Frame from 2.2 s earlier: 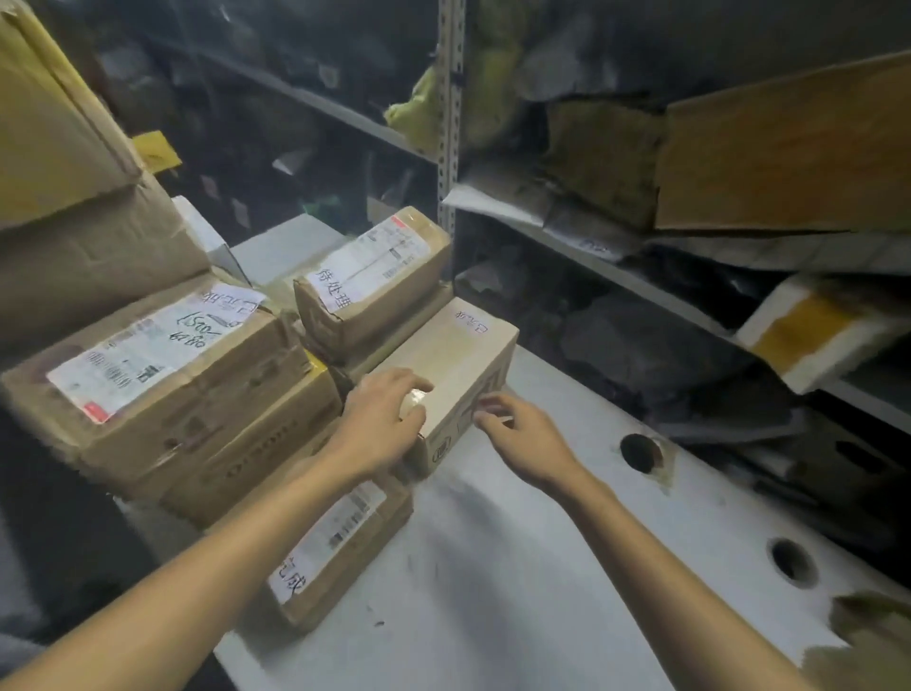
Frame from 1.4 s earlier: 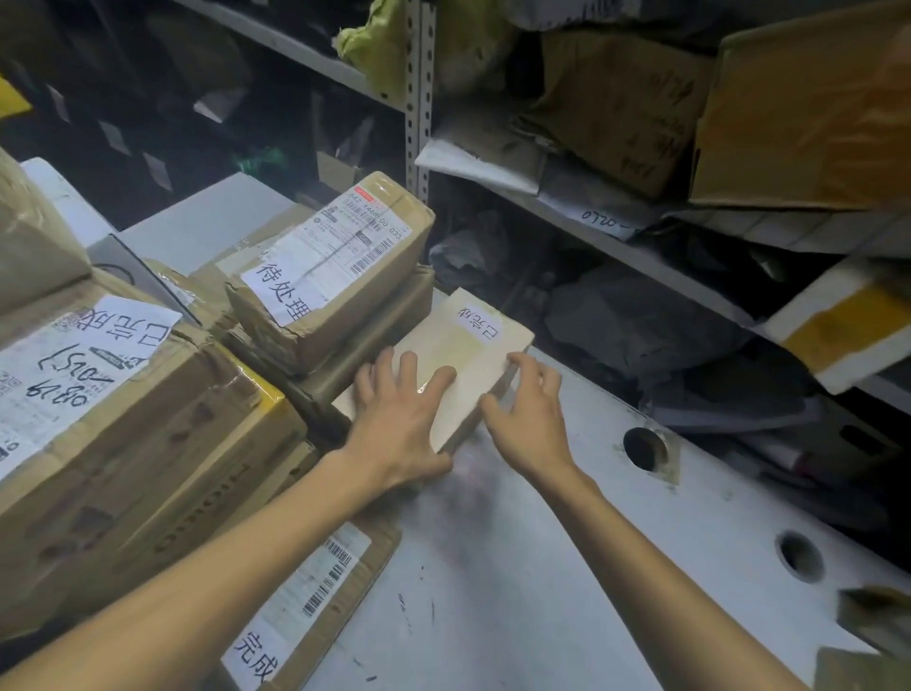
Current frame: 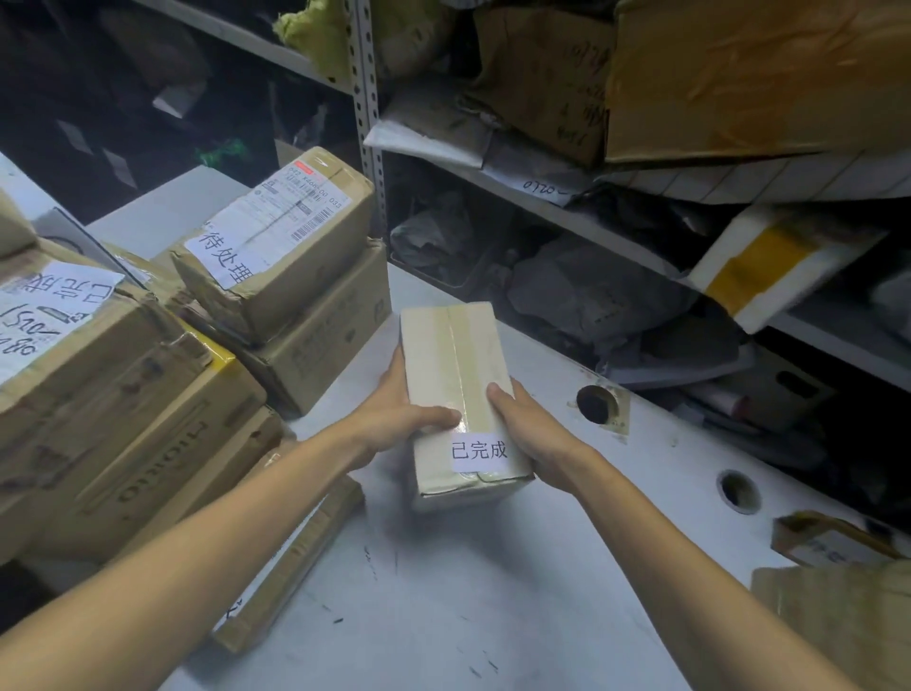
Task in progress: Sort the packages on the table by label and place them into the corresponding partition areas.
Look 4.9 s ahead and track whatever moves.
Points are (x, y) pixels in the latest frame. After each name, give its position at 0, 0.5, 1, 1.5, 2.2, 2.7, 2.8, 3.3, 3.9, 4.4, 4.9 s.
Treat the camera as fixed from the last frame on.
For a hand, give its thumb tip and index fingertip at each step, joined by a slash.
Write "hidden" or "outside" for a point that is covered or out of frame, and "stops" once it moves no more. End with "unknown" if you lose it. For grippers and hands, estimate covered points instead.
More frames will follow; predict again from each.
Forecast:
cream taped box: (460, 399) (634, 443) outside hidden hidden hidden hidden hidden outside hidden hidden
left hand: (464, 416)/(435, 346) (601, 463)/(580, 360) outside unknown
right hand: (489, 384)/(481, 376) (642, 412)/(627, 376) outside unknown

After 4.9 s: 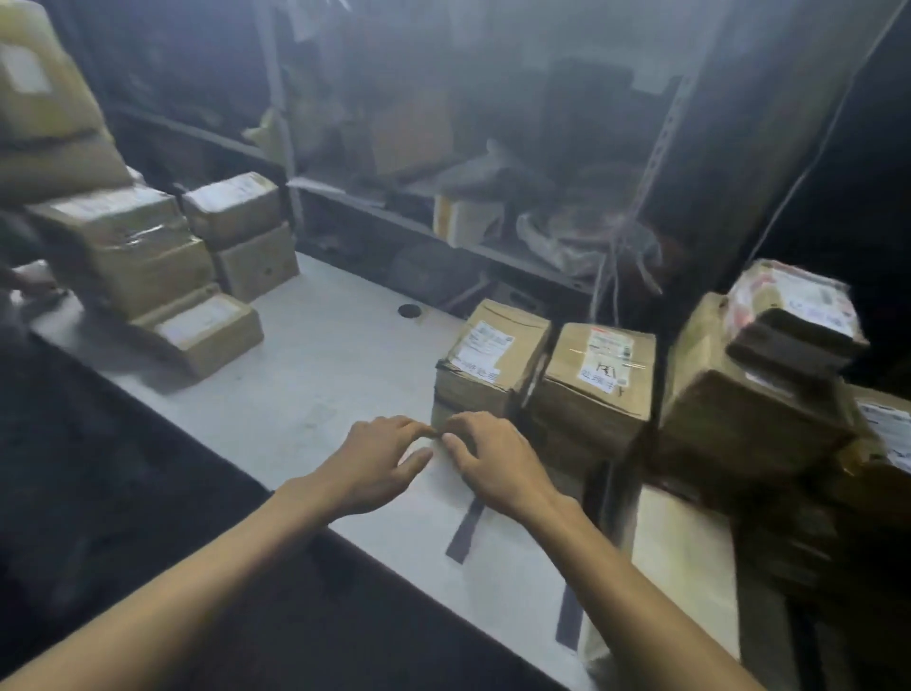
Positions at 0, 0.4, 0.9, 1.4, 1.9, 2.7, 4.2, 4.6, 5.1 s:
small flat brown box: (202, 331) (202, 331) (202, 331) (213, 310) (213, 314) (295, 309) (394, 345) (467, 431) (580, 428)
left hand: (435, 445)/(437, 430) (229, 390)/(243, 385) (212, 334)/(219, 326) (225, 327)/(215, 298) (232, 321)/(221, 283) (274, 330)/(315, 275) (387, 290)/(399, 288) (476, 389)/(500, 377) (555, 402)/(569, 402)
right hand: (445, 432)/(447, 419) (262, 380)/(272, 379) (236, 323)/(242, 326) (232, 313)/(251, 307) (234, 308)/(263, 298) (307, 295)/(323, 298) (416, 346)/(440, 322) (492, 427)/(503, 389) (651, 430)/(658, 429)

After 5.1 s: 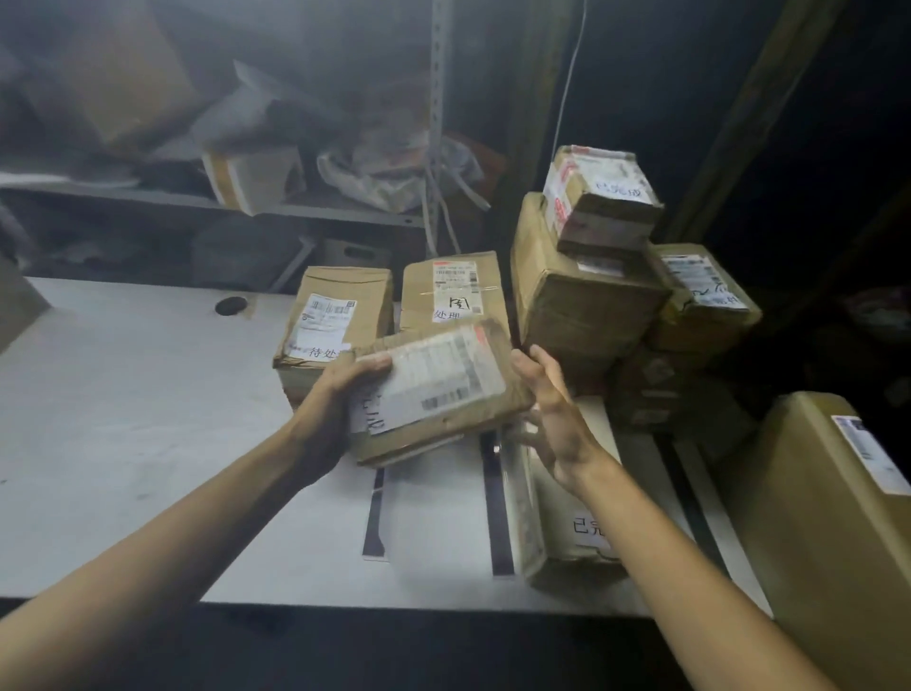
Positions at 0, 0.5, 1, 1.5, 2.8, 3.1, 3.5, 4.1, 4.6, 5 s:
small flat brown box: (434, 388) (531, 417) (600, 426) (583, 427) (532, 394) stops
left hand: (400, 368)/(417, 359) (498, 374)/(502, 381) (587, 391)/(563, 387) (576, 381)/(555, 405) outside outside outside outside outside outside
right hand: (505, 358)/(515, 347) (560, 387)/(575, 369) (632, 383)/(618, 389) (601, 382)/(608, 392) outside outside outside outside outside outside/(8, 201)

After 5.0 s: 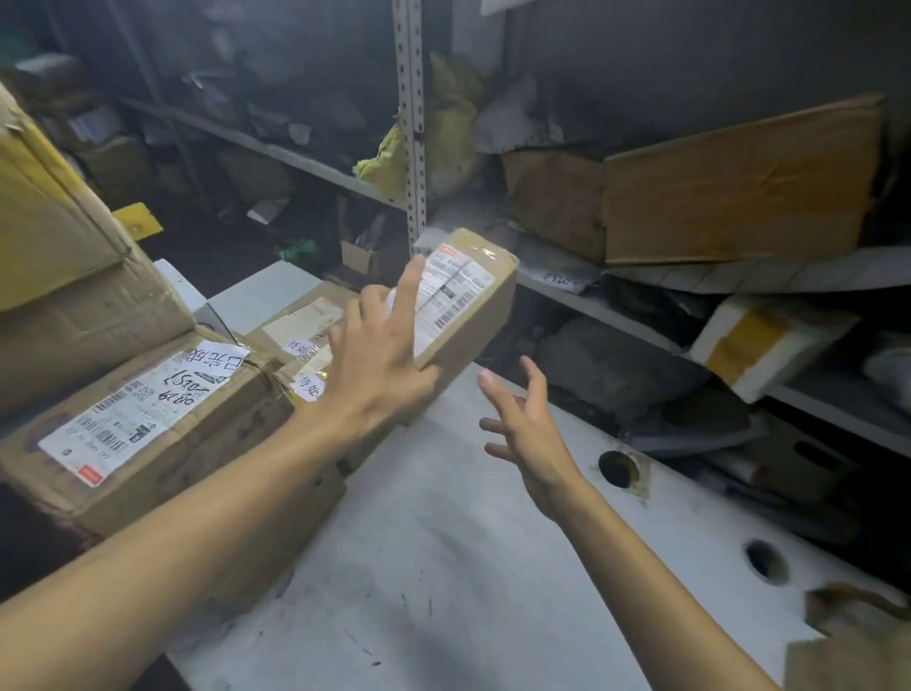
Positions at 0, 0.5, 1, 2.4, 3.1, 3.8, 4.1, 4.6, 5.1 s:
narrow brown box with shipping label: (420, 321) (663, 517) outside outside outside outside stops
left hand: (446, 360)/(416, 254) (705, 550)/(637, 421) outside outside outside outside outside outside (57, 571)/(56, 532)
right hand: (478, 369)/(519, 349) (672, 521)/(699, 458) outside outside outside outside outside outside (188, 509)/(216, 485)

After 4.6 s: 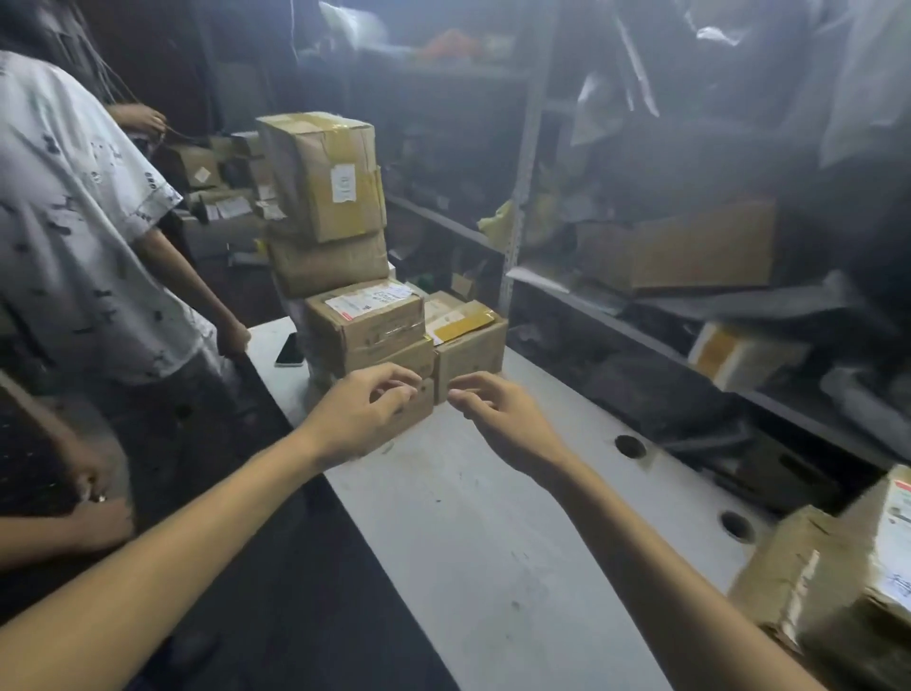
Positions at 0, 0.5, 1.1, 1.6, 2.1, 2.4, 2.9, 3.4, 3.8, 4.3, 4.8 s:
brown box with handwritten numbers: (366, 321) (366, 321) (369, 317) (374, 309) (412, 332) (449, 413) (556, 557) outside outside outside outside
left hand: (409, 387)/(425, 383) (343, 337)/(342, 325) (343, 305)/(310, 314) (351, 300)/(313, 307) (380, 302)/(363, 298) (435, 366)/(428, 345) (555, 465)/(587, 434) outside/(769, 627) outside outside outside
right hand: (448, 388)/(442, 387) (395, 330)/(402, 332) (399, 297)/(413, 298) (402, 290)/(417, 290) (457, 308)/(456, 330) (492, 373)/(525, 381) (582, 509)/(583, 499) outside outside outside outside

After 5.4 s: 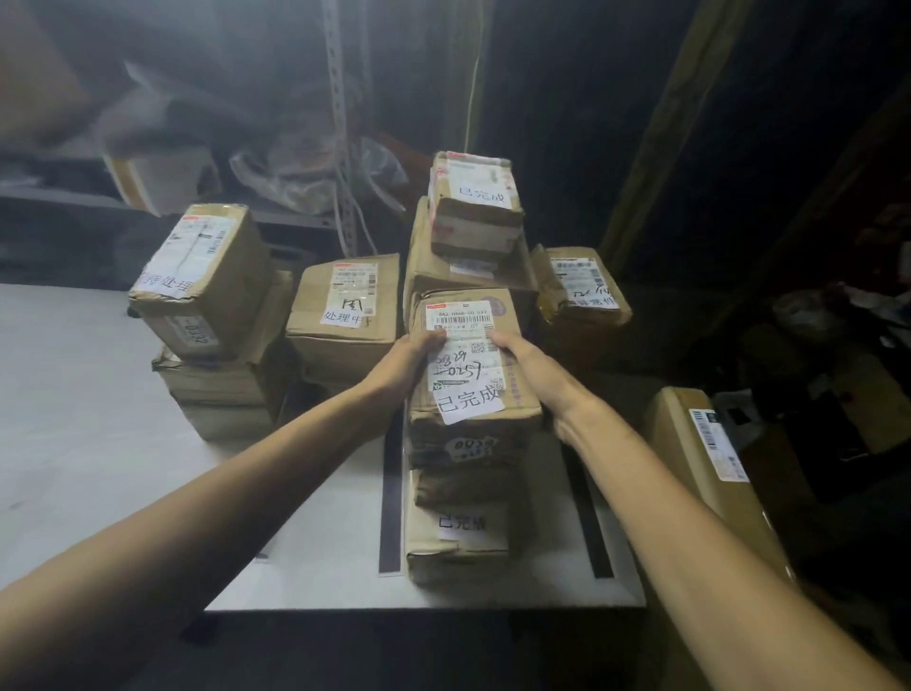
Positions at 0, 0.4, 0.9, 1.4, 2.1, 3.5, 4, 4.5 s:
left hand: (444, 338)/(463, 351) (448, 333)/(453, 348) (293, 297)/(307, 286) outside outside outside outside outside
right hand: (487, 337)/(473, 347) (485, 333)/(500, 341) (318, 288)/(318, 279) outside outside outside outside outside

